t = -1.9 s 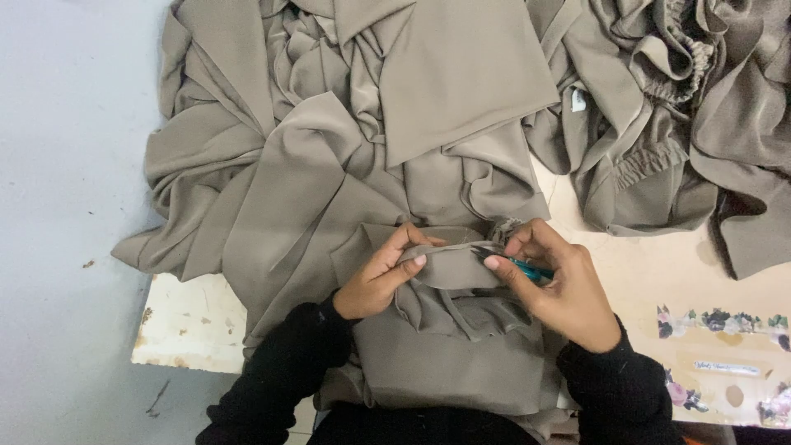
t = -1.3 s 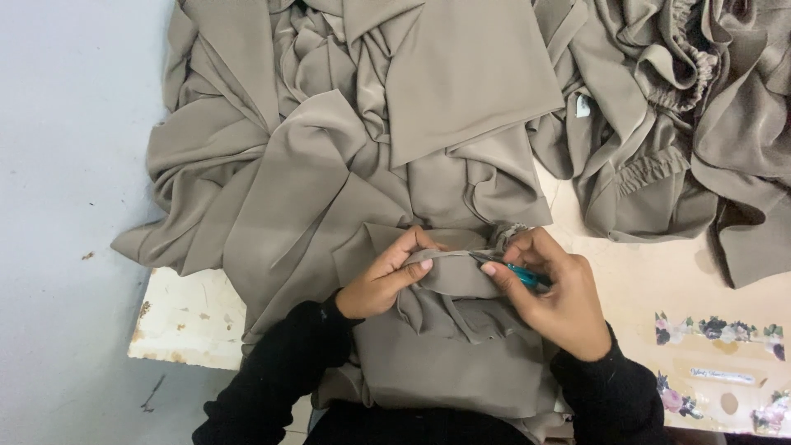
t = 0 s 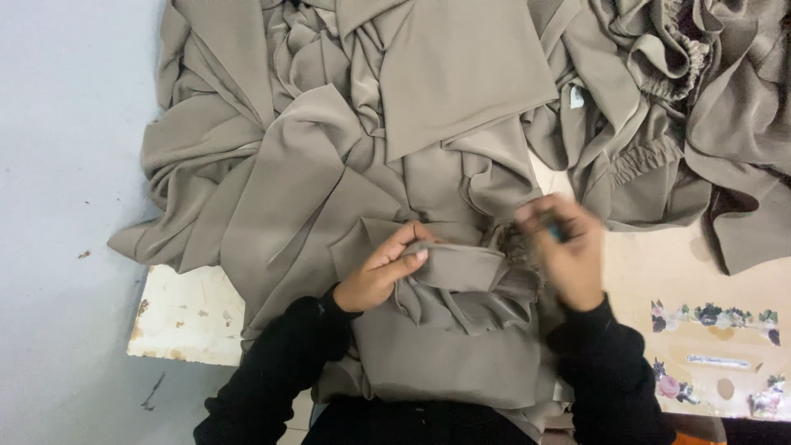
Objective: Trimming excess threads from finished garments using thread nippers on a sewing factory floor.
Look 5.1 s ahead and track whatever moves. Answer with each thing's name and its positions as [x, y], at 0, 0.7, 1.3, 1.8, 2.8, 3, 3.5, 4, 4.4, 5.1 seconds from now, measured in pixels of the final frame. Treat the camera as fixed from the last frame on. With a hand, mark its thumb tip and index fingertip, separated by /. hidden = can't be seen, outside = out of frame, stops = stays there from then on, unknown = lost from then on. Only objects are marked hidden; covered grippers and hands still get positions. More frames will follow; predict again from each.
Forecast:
teal thread nippers: [552, 230] [515, 244] [495, 252] [510, 250] [527, 239] [531, 241] [497, 246] [481, 252] [522, 251] [525, 250]
left hand: [426, 248]/[438, 246] [440, 251]/[413, 231] [441, 257]/[414, 242] [437, 260]/[413, 244] [437, 276]/[421, 233] [435, 269]/[412, 226] [440, 257]/[414, 239] [446, 265]/[421, 245] [438, 245]/[433, 237] [444, 257]/[420, 244]
right hand: [518, 219]/[521, 212] [483, 239]/[498, 223] [464, 247]/[473, 242] [474, 234]/[479, 233] [495, 237]/[496, 226] [504, 227]/[500, 227] [478, 249]/[491, 227] [463, 250]/[477, 243] [476, 249]/[488, 222] [478, 250]/[483, 239]

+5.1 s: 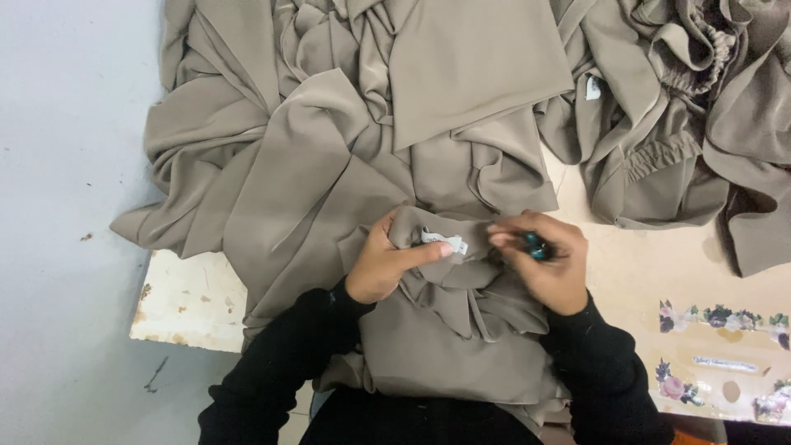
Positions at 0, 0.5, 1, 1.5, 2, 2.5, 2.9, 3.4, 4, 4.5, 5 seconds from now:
teal thread nippers: [534, 245] [500, 252] [493, 247] [491, 250] [493, 277] [515, 253] [491, 247] [504, 243] [525, 271] [478, 273] [470, 267]
left hand: [449, 250]/[425, 236] [458, 258]/[439, 237] [450, 260]/[431, 232] [451, 264]/[433, 231] [448, 266]/[428, 230] [449, 256]/[424, 227] [446, 254]/[425, 220] [445, 255]/[425, 220] [436, 242]/[416, 206] [439, 244]/[429, 213] [433, 242]/[426, 239]
right hand: [484, 244]/[491, 233] [475, 244]/[470, 236] [471, 252]/[482, 234] [469, 253]/[475, 236] [466, 264]/[463, 247] [478, 243]/[489, 235] [469, 245]/[479, 235] [469, 249]/[481, 227] [504, 297]/[490, 263] [461, 256]/[463, 243] [451, 258]/[463, 213]

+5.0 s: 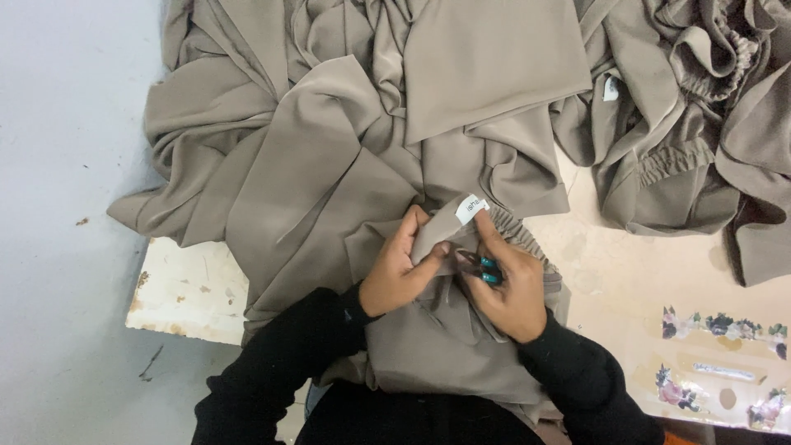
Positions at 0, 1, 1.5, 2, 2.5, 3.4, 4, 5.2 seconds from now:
teal thread nippers: [483, 268] [471, 328] [483, 233] [466, 238] [496, 254] [554, 283] [499, 275] [526, 242]
left hand: [446, 242]/[439, 238] [427, 208]/[425, 204] [452, 231]/[429, 218] [455, 246]/[434, 225] [458, 253]/[436, 222] [450, 262]/[434, 216] [455, 281]/[450, 230] [441, 252]/[406, 195]
right hand: [463, 259]/[478, 213] [424, 335]/[430, 321] [484, 240]/[492, 223] [478, 236]/[477, 232] [482, 249]/[476, 243] [515, 281]/[514, 279] [464, 259]/[459, 253] [485, 252]/[510, 178]

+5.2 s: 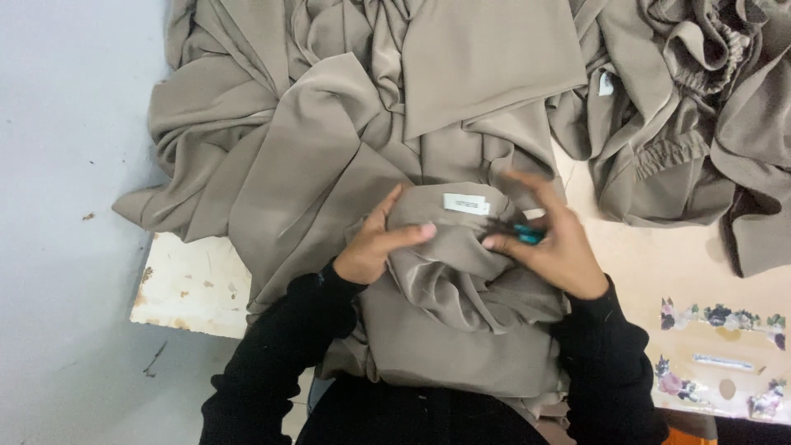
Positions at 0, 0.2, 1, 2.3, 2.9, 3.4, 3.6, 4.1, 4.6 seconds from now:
teal thread nippers: [524, 232] [537, 229] [526, 234] [491, 255] [492, 245] [499, 252] [486, 254] [525, 233] [539, 235]
left hand: [440, 243]/[406, 189] [413, 206]/[401, 177] [456, 228]/[436, 216] [454, 233]/[435, 218] [452, 235]/[433, 220] [445, 229]/[427, 214] [448, 228]/[429, 215] [457, 240]/[439, 220] [453, 239]/[439, 220]
right hand: [483, 244]/[507, 171] [498, 239]/[501, 218] [502, 227]/[507, 206] [488, 242]/[481, 238] [490, 248]/[494, 234] [492, 256]/[496, 240] [483, 258]/[485, 245] [475, 258]/[498, 195] [497, 233]/[513, 217]

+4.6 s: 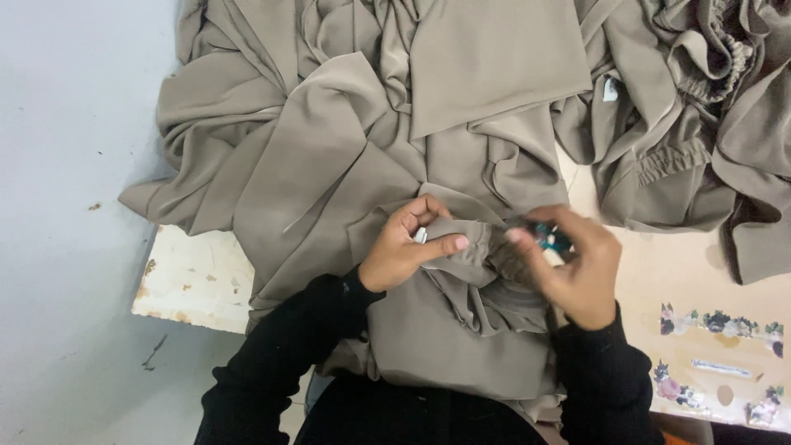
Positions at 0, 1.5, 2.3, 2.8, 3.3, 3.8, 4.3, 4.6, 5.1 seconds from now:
teal thread nippers: [545, 236] [536, 237] [505, 250] [497, 257] [506, 251] [528, 244] [480, 244] [478, 240] [529, 238]
left hand: [459, 238]/[444, 219] [465, 254]/[454, 227] [449, 273]/[433, 281] [447, 266]/[428, 289] [448, 288]/[434, 295] [460, 252]/[450, 266] [440, 229]/[450, 252] [439, 234]/[449, 255] [442, 205]/[440, 199]
right hand: [503, 232]/[519, 218] [500, 231]/[515, 216] [489, 256]/[494, 235] [480, 264]/[484, 250] [487, 255]/[492, 244] [501, 248]/[514, 224] [472, 245]/[480, 233] [476, 242]/[484, 236] [495, 243]/[500, 217]

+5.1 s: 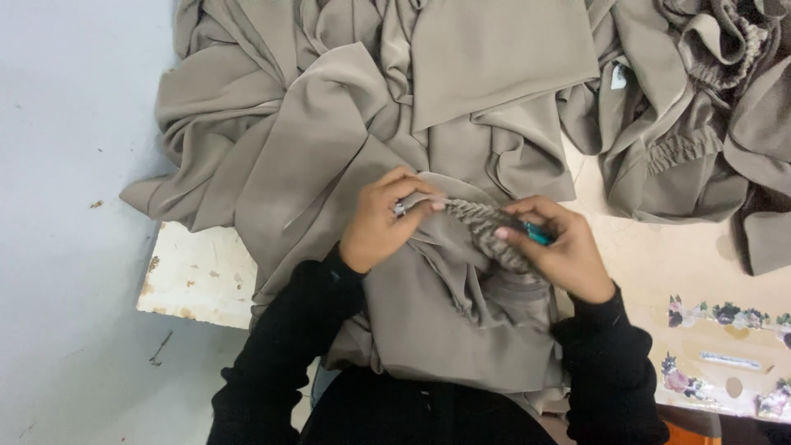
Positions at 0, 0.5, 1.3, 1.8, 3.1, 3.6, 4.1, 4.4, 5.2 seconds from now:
teal thread nippers: [531, 230] [512, 251] [549, 233] [534, 233] [523, 241] [529, 242] [537, 241] [548, 239] [551, 215]
left hand: [441, 198]/[440, 191] [437, 187]/[445, 175] [455, 228]/[433, 147] [446, 214]/[465, 225] [476, 231]/[448, 233] [473, 229]/[448, 231] [462, 225]/[438, 225] [463, 223]/[440, 221] [445, 201]/[423, 185]
right hand: [497, 235]/[501, 209] [466, 263]/[482, 240] [522, 234]/[520, 221] [506, 234]/[502, 223] [491, 230]/[518, 222] [493, 228]/[517, 224] [508, 235]/[537, 226] [514, 225]/[539, 223] [519, 218]/[524, 210]

